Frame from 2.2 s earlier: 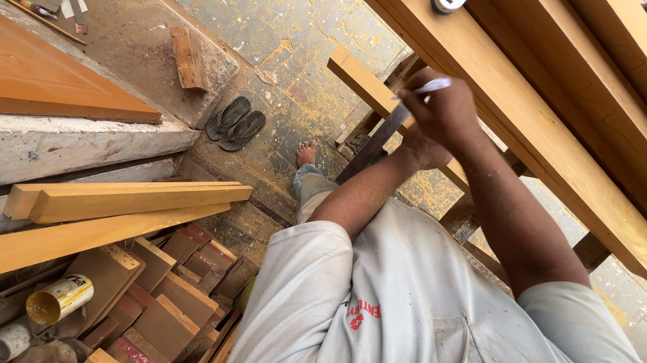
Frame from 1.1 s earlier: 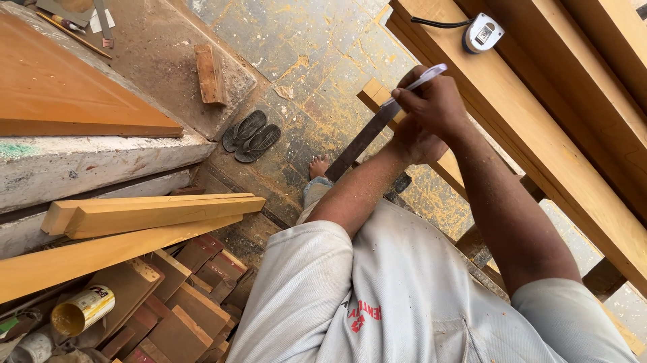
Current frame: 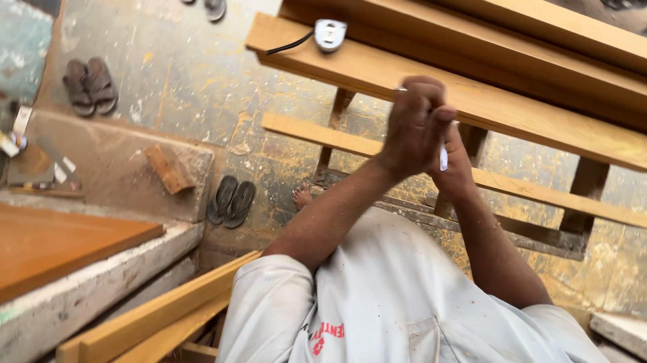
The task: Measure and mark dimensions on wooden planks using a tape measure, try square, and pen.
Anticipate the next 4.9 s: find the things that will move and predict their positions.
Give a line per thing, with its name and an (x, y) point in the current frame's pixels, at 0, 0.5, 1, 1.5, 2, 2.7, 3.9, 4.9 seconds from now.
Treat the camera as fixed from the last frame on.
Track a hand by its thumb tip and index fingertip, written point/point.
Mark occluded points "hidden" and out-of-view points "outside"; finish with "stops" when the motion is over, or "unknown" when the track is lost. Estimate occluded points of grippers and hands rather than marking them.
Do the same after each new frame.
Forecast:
narrow light wooden plank: (430, 166) (461, 174) (459, 176) (459, 176) (435, 168) (444, 185) stops
metal try square: (428, 162) (594, 156) (561, 211) (561, 256) (609, 257) (610, 235) (614, 238) (617, 238)
white ballpoint pen: (443, 153) (590, 198) (584, 255) (622, 264) (642, 234) outside outside outside
left hand: (446, 114)/(436, 104) (419, 173)/(424, 154) (523, 201)/(510, 198) (534, 246)/(525, 251) (587, 303)/(583, 280) (567, 263)/(585, 251) (574, 265)/(590, 253) (575, 267)/(590, 254)
right hand: (421, 150)/(429, 130) (559, 184)/(588, 182) (554, 245)/(578, 246) (595, 260)/(609, 255) (640, 228)/(633, 227) (645, 279)/outside outside outside

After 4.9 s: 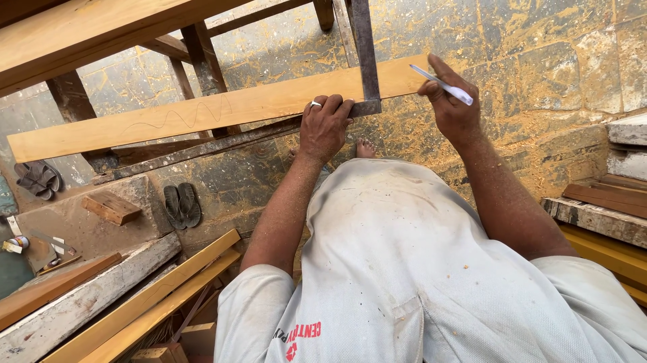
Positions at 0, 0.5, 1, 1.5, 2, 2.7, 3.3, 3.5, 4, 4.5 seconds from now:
metal try square: (368, 66) (365, 67) (367, 64) (390, 60) (399, 61) (398, 60) (407, 58) stops
white ballpoint pen: (442, 85) (398, 68) (405, 88) (451, 77) (446, 71) (443, 63) (462, 84) (458, 83) (457, 82) (459, 93)
left hand: (349, 123)/(349, 101) (349, 122)/(348, 102) (351, 121)/(349, 102) (372, 119)/(371, 98) (380, 120)/(381, 97) (378, 119)/(379, 97) (385, 119)/(387, 96) (389, 118)/(390, 95) stops
right hand: (428, 80)/(428, 63) (384, 68)/(384, 61) (388, 85)/(385, 80) (434, 73)/(433, 67) (428, 67)/(428, 60) (424, 66)/(420, 63) (437, 87)/(440, 86) (437, 86)/(437, 84) (438, 88)/(438, 87) (440, 97)/(437, 94)

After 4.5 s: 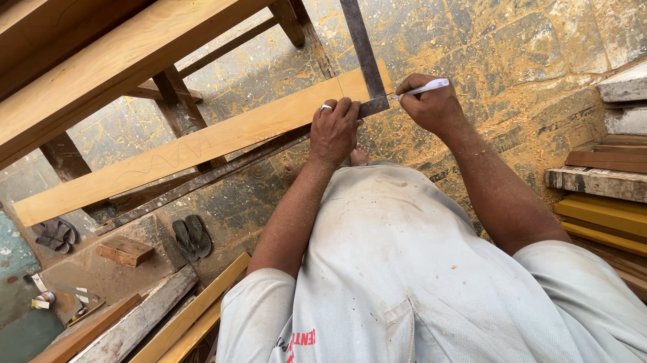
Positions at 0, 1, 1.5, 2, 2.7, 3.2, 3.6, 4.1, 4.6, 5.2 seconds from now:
narrow light wooden plank: (205, 144) (205, 144) (205, 144) (211, 145) (267, 110) stops
metal try square: (368, 65) (323, 86) (325, 86) (255, 141) (185, 177) (121, 203) (116, 198) (116, 196) (110, 189) (113, 197)
white ballpoint pen: (421, 90) (370, 99) (373, 113) (300, 120) (258, 159) (161, 212) (162, 203) (104, 196) (91, 209) (82, 212)
left hand: (361, 125)/(355, 104) (319, 141)/(314, 122) (320, 141)/(315, 122) (272, 179)/(264, 164) (220, 195)/(221, 187) (168, 220)/(169, 220) (156, 212)/(151, 206) stops
right hand: (403, 97)/(400, 95) (353, 108)/(352, 104) (354, 116)/(354, 114) (298, 142)/(287, 103) (261, 178)/(239, 157) (171, 219)/(148, 218) (169, 212)/(153, 205) (104, 209)/(113, 204) (99, 223)/(102, 217) (86, 226)/(90, 218)

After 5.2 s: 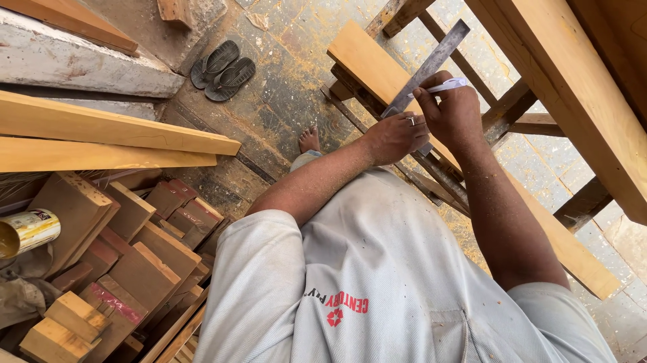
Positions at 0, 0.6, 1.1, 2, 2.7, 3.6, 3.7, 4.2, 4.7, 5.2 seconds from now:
narrow light wooden plank: (475, 163) (475, 163) (475, 163) (475, 163) (475, 163) (475, 163) (475, 163) (475, 163) (484, 166) (473, 149)
metal try square: (418, 83) (414, 86) (402, 70) (378, 42) (383, 37) (372, 26) (372, 25) (368, 39) (427, 77) (407, 63)
white ballpoint pen: (441, 88) (447, 54) (432, 77) (379, 37) (352, 64) (364, 32) (366, 28) (440, 93) (523, 184) (525, 167)
left hand: (417, 142)/(422, 138) (418, 141)/(424, 136) (401, 131)/(405, 128) (376, 113)/(383, 106) (372, 107)/(382, 103) (365, 103)/(372, 98) (366, 101)/(373, 97) (380, 103)/(382, 99) (438, 150)/(441, 141) (418, 123)/(416, 119)
right hand: (415, 91)/(424, 91) (420, 68)/(425, 71) (406, 82)/(414, 81) (356, 49)/(362, 49) (340, 71)/(343, 68) (341, 44)/(349, 42) (344, 41)/(352, 40) (428, 82)/(434, 76) (498, 195)/(518, 177) (493, 180)/(512, 168)

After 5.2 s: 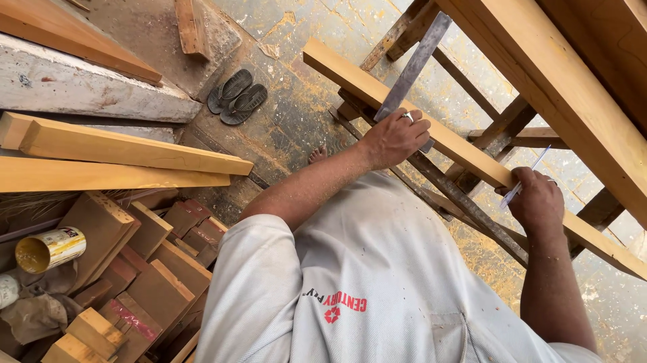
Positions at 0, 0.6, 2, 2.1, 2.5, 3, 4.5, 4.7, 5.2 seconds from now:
narrow light wooden plank: (475, 161) (465, 152) (465, 152) (465, 152) (465, 152) (465, 152) (473, 157) (476, 171) (482, 188)
metal try square: (404, 83) (396, 75) (364, 51) (355, 46) (352, 42) (348, 50) (593, 239) (611, 261) (618, 272)
white ballpoint pen: (526, 176) (499, 118) (404, 59) (399, 57) (377, 34) (352, 6) outside (633, 297) (615, 313)
left hand: (417, 136)/(416, 133) (408, 131)/(412, 121) (379, 105)/(378, 100) (369, 103)/(371, 96) (364, 101)/(371, 91) (367, 102)/(373, 92) (541, 269)/(554, 255) (560, 282)/(577, 269) (567, 288)/(584, 276)
right hand: (495, 190)/(513, 178) (483, 108)/(480, 99) (378, 65)/(388, 65) (374, 62)/(385, 62) (353, 40)/(362, 42) (328, 30)/(339, 34) outside (635, 282)/(632, 282) (617, 300)/(615, 301)

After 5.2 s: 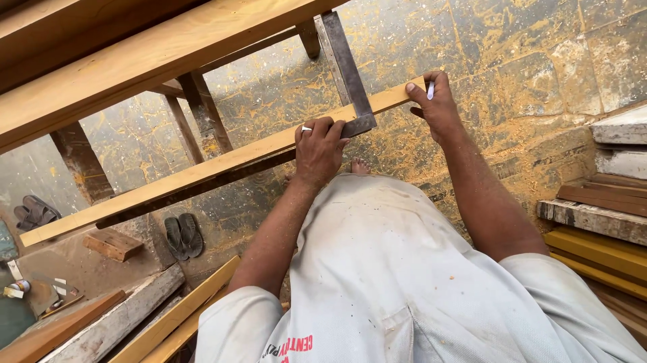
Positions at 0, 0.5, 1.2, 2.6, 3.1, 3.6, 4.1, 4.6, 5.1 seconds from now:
metal try square: (354, 86) (358, 83) (356, 83) (386, 68) (387, 64) (382, 110) (251, 19) (253, 13) (287, 44)
white ballpoint pen: (431, 91) (431, 86) (406, 94) (433, 80) (434, 91) (453, 61) (312, 18) (294, 46) (319, 85)
left hand: (347, 144)/(339, 124) (350, 138)/(340, 118) (348, 137)/(340, 117) (375, 127)/(370, 104) (376, 127)/(371, 103) (361, 132)/(363, 118) (214, 168)/(206, 152) (35, 139)/(19, 138) outside
right hand: (411, 85)/(422, 80) (422, 77)/(422, 62) (391, 100)/(387, 97) (419, 80)/(417, 73) (422, 90)/(419, 86) (407, 88)/(435, 48) (295, 59)/(308, 26) (275, 65)/(293, 56) (294, 91)/(315, 88)

